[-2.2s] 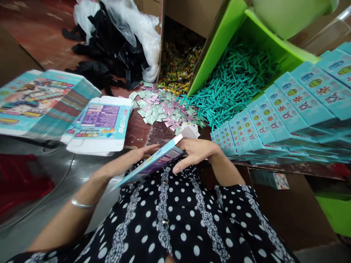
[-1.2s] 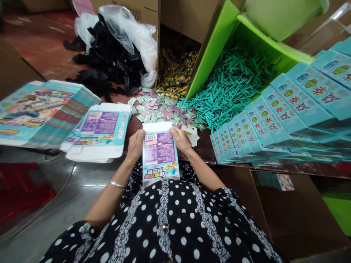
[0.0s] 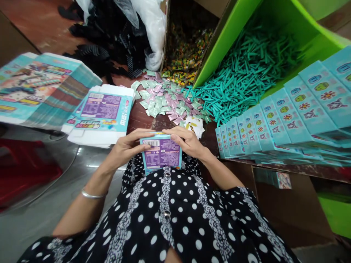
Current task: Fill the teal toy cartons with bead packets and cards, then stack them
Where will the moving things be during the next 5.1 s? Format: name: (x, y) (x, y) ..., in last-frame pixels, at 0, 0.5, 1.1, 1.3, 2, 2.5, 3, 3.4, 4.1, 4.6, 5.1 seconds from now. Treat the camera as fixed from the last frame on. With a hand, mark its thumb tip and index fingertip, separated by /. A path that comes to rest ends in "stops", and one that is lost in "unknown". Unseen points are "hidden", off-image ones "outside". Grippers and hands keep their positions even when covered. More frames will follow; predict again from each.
teal toy carton: (161, 153) (155, 133) (146, 155) (145, 155) (146, 147) (145, 144) (141, 142) (149, 138) (151, 139) (152, 139) (149, 136)
white card with pickaxe picture: (192, 126) (193, 128) (193, 129) (193, 129) (169, 117) hidden hidden hidden hidden hidden hidden
small pink packet: hidden hidden hidden hidden hidden (173, 116) (173, 117) (169, 107) hidden hidden hidden
teal plastic stick: hidden hidden hidden hidden hidden hidden hidden hidden (196, 88) (182, 85) (162, 80)
black perforated plastic plate: hidden hidden hidden hidden hidden hidden hidden hidden hidden (132, 66) (149, 76)
left hand: (152, 146)/(153, 136) (140, 134)/(123, 113) (150, 144)/(142, 140) (149, 143)/(141, 141) (150, 131)/(140, 135) (148, 127)/(137, 133) (145, 126)/(133, 132) (152, 122)/(140, 127) (151, 120)/(149, 127) (150, 121)/(148, 128) (144, 119)/(142, 126)
right hand: (171, 137)/(159, 132) (182, 133)/(182, 119) (192, 140)/(193, 130) (193, 140)/(193, 131) (177, 114)/(179, 120) (174, 119)/(171, 117) (175, 122)/(173, 119) (165, 111)/(170, 112) (195, 88)/(193, 89) (140, 69)/(137, 70) (160, 86)/(154, 82)

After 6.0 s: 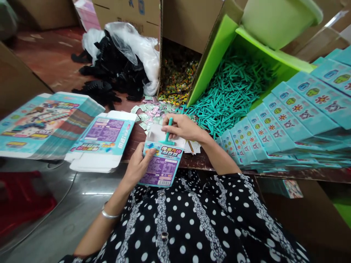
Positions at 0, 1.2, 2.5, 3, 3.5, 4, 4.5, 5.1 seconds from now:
teal toy carton: (161, 161) (156, 159) (156, 160) (155, 159) (137, 161) (138, 162) (150, 164) (158, 165)
clear packet of multicolored beads: hidden hidden (182, 120) (177, 122) (167, 139) (167, 120) (165, 142) hidden
left hand: (155, 147)/(151, 150) (149, 144)/(148, 150) (149, 145)/(148, 150) (150, 145)/(148, 149) (128, 149)/(120, 157) (130, 149)/(123, 156) (144, 147)/(140, 148) (146, 153)/(138, 141)
right hand: (156, 130)/(163, 130) (174, 106)/(172, 101) (182, 110)/(185, 108) (179, 114)/(180, 114) (166, 137)/(173, 136) (169, 115)/(170, 114) (151, 141)/(151, 145) (168, 151)/(164, 136)

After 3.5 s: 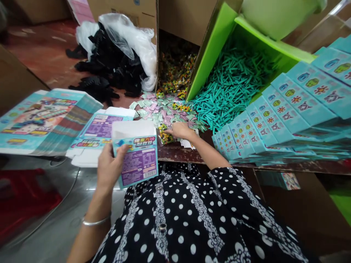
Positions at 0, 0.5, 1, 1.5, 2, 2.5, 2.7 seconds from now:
teal toy carton: (137, 156) (138, 157) (150, 158) (157, 160) (164, 167) stops
clear packet of multicolored beads: (166, 134) (165, 115) (164, 136) hidden hidden hidden hidden
left hand: (128, 145)/(121, 152) (130, 144)/(123, 151) (144, 142)/(139, 144) (146, 148)/(137, 137) (145, 141)/(140, 146) (155, 141)/(156, 143) (156, 151)/(159, 147)
right hand: (166, 133)/(172, 132) (168, 110)/(168, 109) (150, 136)/(151, 140) (167, 145)/(163, 131) (170, 144)/(176, 142) (166, 142)/(157, 144) (168, 145)/(159, 145)

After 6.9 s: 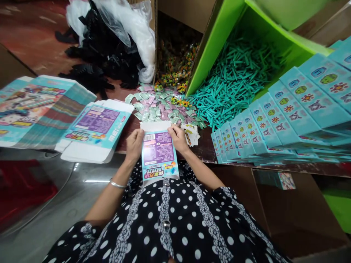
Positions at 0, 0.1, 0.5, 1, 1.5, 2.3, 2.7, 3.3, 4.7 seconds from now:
teal toy carton: (159, 153) (158, 154) (155, 160) (157, 160) (143, 136) (143, 166) (141, 166) (139, 167) (136, 167)
left hand: (145, 129)/(142, 135) (144, 129)/(138, 134) (146, 144)/(142, 141) (146, 149)/(150, 142) (120, 133)/(105, 127) (145, 158)/(141, 152) (144, 158)/(139, 154) (142, 157)/(139, 154) (142, 153)/(138, 153)
right hand: (167, 127)/(169, 132) (166, 127)/(169, 129) (153, 148)/(148, 141) (162, 144)/(150, 141) (171, 147)/(170, 126) (184, 145)/(185, 133) (189, 145)/(188, 139) (180, 141)/(184, 134) unknown

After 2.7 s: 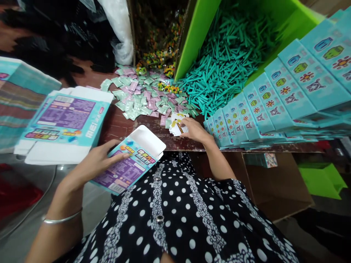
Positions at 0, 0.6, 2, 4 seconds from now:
left hand: (131, 153)/(126, 149) (130, 153)/(126, 149) (130, 148)/(126, 148) (130, 145)/(125, 148)
right hand: (182, 135)/(180, 129) (171, 131)/(175, 124) unknown

